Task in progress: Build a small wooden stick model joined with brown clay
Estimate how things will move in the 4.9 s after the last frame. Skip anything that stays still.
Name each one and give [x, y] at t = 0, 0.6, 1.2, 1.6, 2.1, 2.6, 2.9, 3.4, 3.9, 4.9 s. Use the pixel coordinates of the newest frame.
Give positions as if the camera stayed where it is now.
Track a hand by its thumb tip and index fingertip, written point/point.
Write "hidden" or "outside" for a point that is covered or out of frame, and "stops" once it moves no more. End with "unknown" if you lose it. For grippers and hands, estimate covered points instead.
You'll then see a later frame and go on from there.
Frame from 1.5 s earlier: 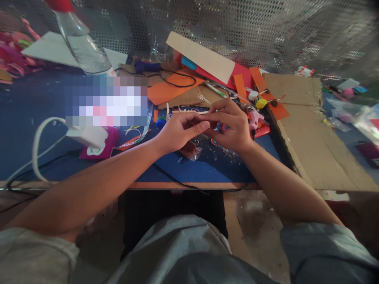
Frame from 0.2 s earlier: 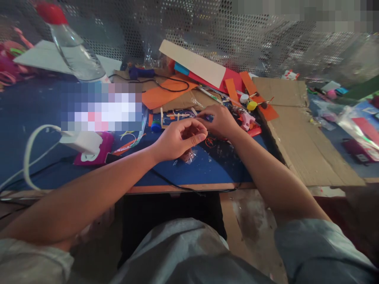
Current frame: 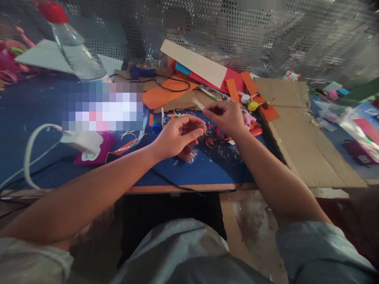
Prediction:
flat wooden craft stick: [200, 105] [197, 115] [199, 111] [195, 116] [194, 117] [193, 116] [194, 116] [198, 116] [197, 112] [202, 109]
left hand: [207, 133]/[203, 128] [202, 121]/[199, 113] [202, 119]/[198, 114] [200, 125]/[199, 112] [199, 124]/[200, 111] [198, 124]/[198, 111] [197, 122]/[199, 112] [196, 121]/[199, 115] [194, 122]/[194, 120] [193, 123]/[196, 116]
right hand: [199, 111]/[204, 114] [200, 122]/[203, 118] [206, 116]/[208, 114] [199, 120]/[204, 118] [197, 120]/[201, 119] [197, 120]/[201, 119] [201, 119]/[204, 118] [205, 117]/[203, 117] [204, 111]/[203, 115] [206, 109]/[204, 123]

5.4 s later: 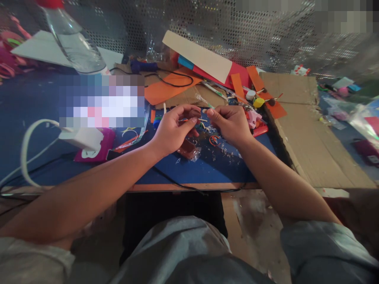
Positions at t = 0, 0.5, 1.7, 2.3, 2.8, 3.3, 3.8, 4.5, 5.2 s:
left hand: [198, 119]/[200, 112] [198, 119]/[200, 114] [202, 125]/[205, 122] [210, 123]/[206, 119] [210, 117]/[207, 126] [208, 119]/[206, 128] [207, 118]/[207, 129] [211, 118]/[207, 126] [210, 119]/[208, 130]
right hand: [206, 110]/[211, 125] [206, 112]/[221, 128] [211, 111]/[198, 107] [206, 112]/[203, 112] [204, 124]/[195, 115] [202, 123]/[193, 112] [202, 125]/[193, 108] [203, 126]/[196, 103] [196, 130]/[193, 103]

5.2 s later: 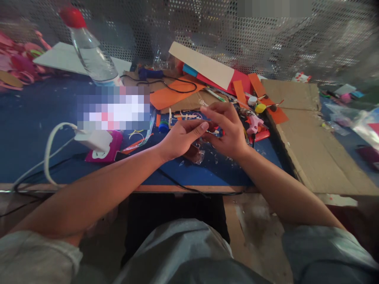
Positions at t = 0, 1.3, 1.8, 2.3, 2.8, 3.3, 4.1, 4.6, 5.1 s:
right hand: [200, 134]/[198, 109] [202, 142]/[197, 111] [201, 134]/[197, 114] [202, 133]/[199, 120] [201, 132]/[197, 120] [201, 130]/[194, 119] [202, 129]/[198, 112] [202, 129]/[196, 114] [201, 130]/[194, 117]

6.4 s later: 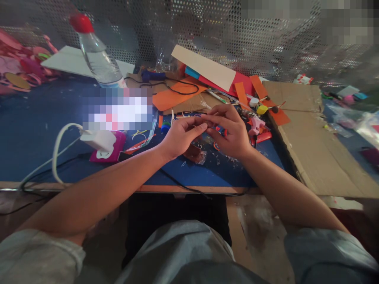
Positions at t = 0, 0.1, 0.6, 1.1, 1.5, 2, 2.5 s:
right hand: [204, 131]/[199, 115] [206, 129]/[200, 118] [204, 135]/[200, 117] [206, 131]/[203, 122] [205, 134]/[203, 117] [208, 126]/[207, 126] [209, 137]/[205, 107]

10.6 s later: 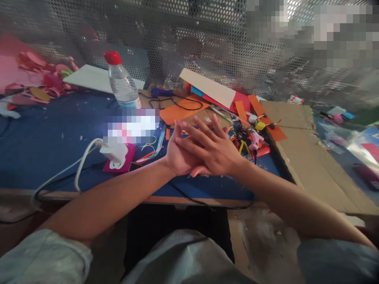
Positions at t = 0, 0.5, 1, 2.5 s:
left hand: [193, 114]/[220, 120] [184, 112]/[218, 121] [225, 148]/[216, 153] [217, 134]/[214, 139]
right hand: [185, 179]/[173, 143] [199, 165]/[192, 144] [208, 162]/[208, 136] [206, 148]/[211, 123]

